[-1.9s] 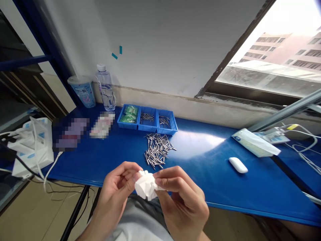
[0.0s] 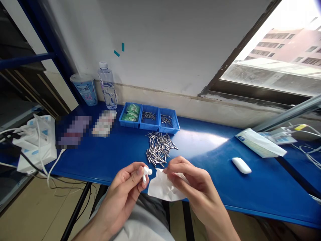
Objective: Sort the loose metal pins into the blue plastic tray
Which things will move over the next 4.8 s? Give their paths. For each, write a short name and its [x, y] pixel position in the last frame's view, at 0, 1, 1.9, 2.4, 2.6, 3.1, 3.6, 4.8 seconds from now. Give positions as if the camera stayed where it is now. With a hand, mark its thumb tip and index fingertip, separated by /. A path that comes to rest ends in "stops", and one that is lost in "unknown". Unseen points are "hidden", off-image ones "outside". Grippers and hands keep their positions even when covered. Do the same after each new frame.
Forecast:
white tissue: [165, 187] [152, 200] [161, 201] [164, 201] [165, 202] [170, 201] [150, 212] [178, 214]
white earbud: [146, 172] [150, 181] [152, 185] [148, 186] [148, 187] [147, 184] [149, 184] hidden
left hand: [144, 166]/[145, 165] [149, 178]/[149, 179] [152, 181]/[152, 186] [149, 178]/[150, 180] [149, 179]/[150, 180] [148, 179]/[149, 178] [148, 179]/[148, 182] unknown
right hand: [170, 173]/[164, 177] [153, 183]/[159, 186] [159, 188]/[159, 204] [163, 188]/[162, 192] [172, 182]/[163, 186] [167, 190]/[169, 190] [158, 198]/[146, 190] [175, 194]/[168, 193]

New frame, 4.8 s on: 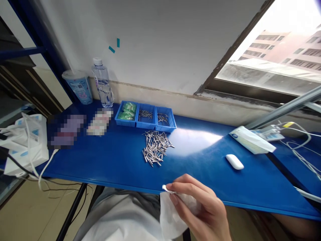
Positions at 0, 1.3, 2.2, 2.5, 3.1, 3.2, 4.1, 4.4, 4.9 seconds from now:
white tissue: [174, 212] [223, 164] hidden hidden [229, 139] stops
right hand: [171, 192]/[164, 192] [232, 158]/[218, 163] [221, 124]/[226, 131] [195, 136]/[197, 140] [155, 128]/[156, 133] [156, 128]/[157, 133] [152, 128]/[148, 130] [150, 129]/[147, 129] [151, 130]/[150, 135]

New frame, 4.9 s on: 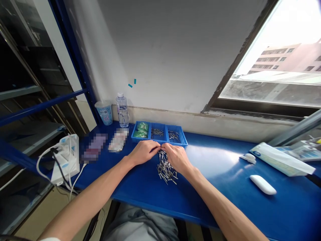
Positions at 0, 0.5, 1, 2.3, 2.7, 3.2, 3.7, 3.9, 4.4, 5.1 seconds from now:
metal pin: [160, 147] [173, 142] hidden hidden hidden hidden hidden hidden hidden hidden
metal pin: hidden hidden hidden [162, 148] [162, 148] [161, 149] [185, 130] hidden hidden hidden
left hand: [160, 149]/[161, 151] [156, 143]/[156, 146] [158, 151]/[159, 150] [162, 149]/[161, 153] [159, 147]/[159, 152] [160, 149]/[158, 155] [157, 149]/[158, 152] [158, 155]/[159, 154] [154, 151]/[153, 151] [161, 149]/[158, 153]
right hand: [163, 148]/[162, 152] [177, 141]/[174, 143] [173, 145]/[171, 148] [165, 149]/[164, 153] [169, 148]/[166, 152] [166, 150]/[163, 154] [188, 132]/[187, 134] [184, 134]/[184, 132] [173, 144]/[170, 145] [164, 148]/[162, 149]

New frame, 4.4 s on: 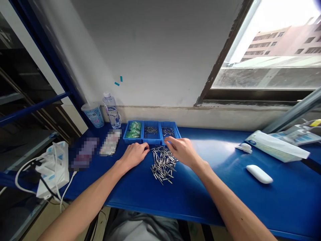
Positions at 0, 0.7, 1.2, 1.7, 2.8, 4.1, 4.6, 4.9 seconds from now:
metal pin: hidden hidden hidden hidden hidden [154, 152] [154, 151] [163, 144]
left hand: [148, 150]/[148, 150] [154, 149]/[152, 152] [155, 151]/[152, 155] [155, 151]/[154, 154] [153, 158]/[153, 159] [151, 152]/[153, 153] [153, 152]/[154, 153] [147, 146]/[146, 150]
right hand: [166, 142]/[164, 143] [156, 147]/[155, 148] [157, 149]/[154, 151] [158, 148]/[160, 156] [165, 140]/[166, 147] [156, 152]/[156, 156] [156, 149]/[156, 155] [166, 143]/[162, 147]

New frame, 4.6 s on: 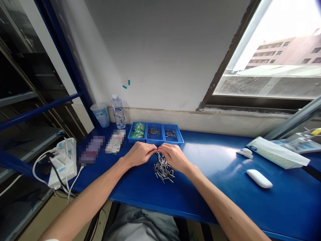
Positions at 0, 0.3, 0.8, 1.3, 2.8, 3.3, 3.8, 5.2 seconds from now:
metal pin: [157, 150] [166, 144] [172, 134] hidden hidden hidden hidden hidden
left hand: [157, 151]/[157, 152] [151, 144]/[150, 148] [156, 153]/[160, 151] [155, 151]/[155, 151] [155, 147]/[155, 149] [155, 148]/[154, 151] stops
right hand: [159, 148]/[159, 154] [169, 142]/[165, 147] [174, 135]/[172, 135] [162, 150]/[163, 153] [159, 147]/[158, 148] [159, 147]/[158, 148] [163, 147]/[161, 152] [163, 145]/[160, 148]

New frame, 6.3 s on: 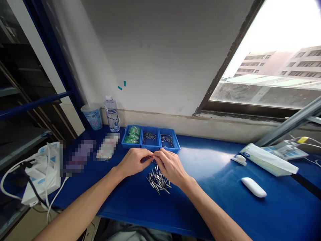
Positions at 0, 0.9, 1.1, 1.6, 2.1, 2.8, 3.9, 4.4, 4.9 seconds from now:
metal pin: [153, 156] [153, 156] [152, 157] [152, 156] [154, 158] [178, 134] hidden hidden hidden
left hand: [154, 159]/[155, 159] [152, 157]/[151, 161] [151, 158]/[151, 162] [149, 155]/[147, 160] [153, 159]/[152, 164] [150, 158]/[152, 157] [152, 159]/[150, 160] [152, 161]/[153, 161] [153, 159]/[154, 159]
right hand: [155, 156]/[153, 157] [155, 156]/[153, 161] [155, 157]/[153, 160] [156, 155]/[154, 160] [155, 157]/[156, 164] [183, 138]/[181, 137] [156, 159]/[155, 160] [156, 159]/[155, 162] [155, 159]/[154, 159]

